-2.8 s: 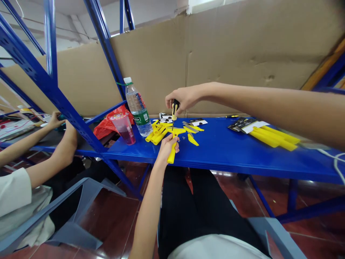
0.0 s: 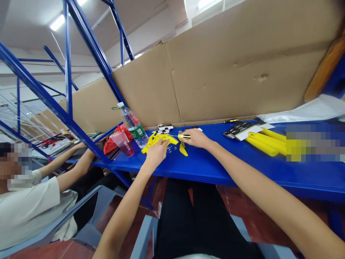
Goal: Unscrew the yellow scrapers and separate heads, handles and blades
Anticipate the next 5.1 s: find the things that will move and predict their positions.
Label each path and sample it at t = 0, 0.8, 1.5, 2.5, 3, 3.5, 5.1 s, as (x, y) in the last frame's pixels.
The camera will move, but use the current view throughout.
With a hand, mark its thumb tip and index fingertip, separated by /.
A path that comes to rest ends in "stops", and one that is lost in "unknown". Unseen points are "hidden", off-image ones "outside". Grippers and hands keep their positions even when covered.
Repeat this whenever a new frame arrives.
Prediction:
black and cream screwdriver: (184, 137) (184, 136) (183, 127) (183, 129) (183, 129) (179, 129) (193, 132)
yellow scraper: (166, 143) (166, 144) (169, 142) (169, 145) (169, 144) (168, 144) (160, 148)
left hand: (166, 148)/(170, 141) (163, 149)/(170, 143) (166, 149)/(172, 142) (165, 150)/(172, 144) (163, 151)/(173, 144) (161, 151)/(170, 143) (168, 141)/(164, 136)
right hand: (182, 139)/(181, 140) (180, 137)/(182, 135) (176, 128)/(182, 124) (175, 129)/(183, 126) (177, 128)/(182, 126) (179, 132)/(176, 123) (182, 125)/(186, 125)

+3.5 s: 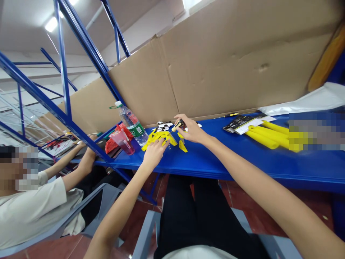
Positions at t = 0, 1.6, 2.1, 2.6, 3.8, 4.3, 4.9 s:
black and cream screwdriver: (177, 126) (192, 128) (185, 139) (186, 140) (195, 128) (266, 124) (215, 124)
yellow scraper: (167, 141) (159, 146) (166, 141) hidden (156, 135) hidden hidden
yellow scraper: (260, 139) (260, 139) (260, 139) (260, 139) (260, 139) (259, 137) (205, 130)
black and white card sleeve: (237, 127) (237, 127) (237, 127) (237, 127) (237, 127) (239, 124) (196, 115)
left hand: (160, 148)/(169, 140) (167, 138)/(164, 133) (170, 141)/(169, 134) unknown
right hand: (177, 129)/(174, 120) (181, 121)/(185, 121) (170, 133)/(176, 133) (172, 139)/(176, 136) (187, 120)/(190, 121) (241, 134)/(253, 124) (201, 125)/(209, 124)

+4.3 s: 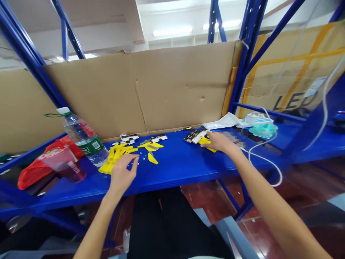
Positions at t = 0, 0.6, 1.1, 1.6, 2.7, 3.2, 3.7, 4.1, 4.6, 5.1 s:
black and cream screwdriver: (208, 135) (179, 136) (143, 156) (140, 156) (143, 127) (150, 130) (149, 127) (143, 131) (141, 136) (142, 137)
yellow scraper: (206, 145) (173, 142) (131, 165) (136, 171) (106, 171) (113, 168) (125, 167) stops
black and white card sleeve: (194, 136) (164, 128) (128, 150) (130, 156) (129, 131) (138, 142) stops
left hand: (133, 156)/(136, 155) (143, 162)/(145, 158) (118, 161)/(117, 154) (135, 163)/(132, 157) (109, 158)/(117, 155) (124, 158)/(127, 157) (134, 158)/(133, 156) (135, 158)/(134, 156) (134, 158)/(132, 160) (135, 158)/(133, 160)
right hand: (195, 143)/(202, 136) (168, 138)/(174, 137) (128, 166)/(140, 140) (130, 171)/(138, 151) (130, 133)/(139, 132) (141, 124)/(147, 123) (145, 121)/(152, 113) (137, 128)/(147, 121) (136, 135)/(139, 130) (135, 135)/(140, 130)

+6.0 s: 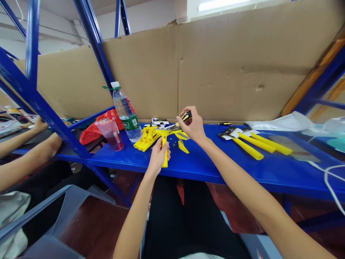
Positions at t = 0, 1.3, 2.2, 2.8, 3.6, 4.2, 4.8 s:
black and cream screwdriver: (182, 120) (179, 118) (176, 113) (182, 113) (180, 115) (176, 113) (180, 114)
left hand: (172, 141)/(168, 141) (172, 141)/(168, 142) (170, 140)/(173, 142) (171, 138)/(171, 139) (169, 138)/(163, 139) stops
right hand: (178, 119)/(183, 112) (176, 121)/(179, 114) (171, 114)/(171, 114) (179, 113)/(175, 112) (176, 115)/(176, 115) (175, 114)/(172, 112) (174, 113)/(176, 116)

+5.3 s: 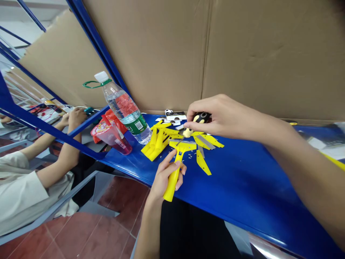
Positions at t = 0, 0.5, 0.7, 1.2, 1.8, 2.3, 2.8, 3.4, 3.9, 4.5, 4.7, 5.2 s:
black and cream screwdriver: (194, 125) (191, 129) (192, 128) (189, 128) (188, 125) (191, 126) (192, 126) (193, 126) (191, 127) (193, 119) (200, 114) (204, 128)
yellow scraper: (176, 167) (179, 169) (179, 170) (178, 169) (177, 169) (178, 169) (179, 169) (178, 170) (178, 168) (176, 167) (174, 164) (174, 150)
metal scraper blade: (182, 142) (188, 144) (189, 145) (187, 144) (186, 143) (191, 146) (214, 156) stops
left hand: (181, 161)/(179, 148) (186, 165)/(184, 150) (186, 165)/(182, 149) (184, 163)/(180, 149) (184, 161)/(181, 150) (186, 163)/(182, 150) (188, 163)/(184, 150) (187, 162)/(183, 151) (186, 162)/(181, 149) (184, 161)/(181, 149) (183, 159)/(175, 144) (171, 162)/(175, 148)
right hand: (187, 125)/(189, 126) (183, 131)/(181, 128) (185, 132)/(179, 127) (184, 131)/(177, 122) (185, 128)/(179, 117) (186, 129)/(181, 122) (186, 131)/(181, 124) (186, 130)/(181, 122) (188, 132)/(181, 122) (191, 124)/(193, 120) (192, 119)/(192, 117) (198, 133)/(198, 130)

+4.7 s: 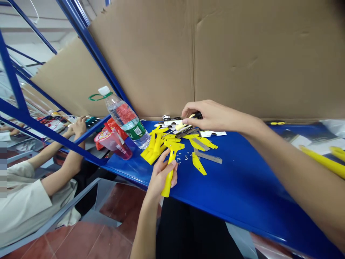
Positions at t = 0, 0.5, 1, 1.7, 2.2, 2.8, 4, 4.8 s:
black and cream screwdriver: (190, 119) (194, 131) (193, 131) (190, 133) (209, 97) (222, 87) (307, 163) (211, 148)
yellow scraper: (170, 165) (171, 153) (173, 153) (175, 154) (160, 150) (159, 128) hidden hidden
yellow scraper with card sleeve: hidden hidden hidden hidden hidden hidden (282, 174) (194, 148)
left hand: (178, 160)/(172, 147) (168, 164)/(172, 151) (168, 165)/(173, 151) (170, 167)/(175, 152) (168, 141)/(166, 136) (156, 131)/(156, 131) (175, 164)/(175, 154) (182, 166)/(178, 147)
right hand: (184, 123)/(184, 121) (189, 135)/(190, 133) (187, 135)/(190, 134) (183, 135)/(192, 135) (200, 101)/(204, 100) (219, 96)/(217, 82) (271, 173)/(292, 175) (196, 156)/(202, 143)

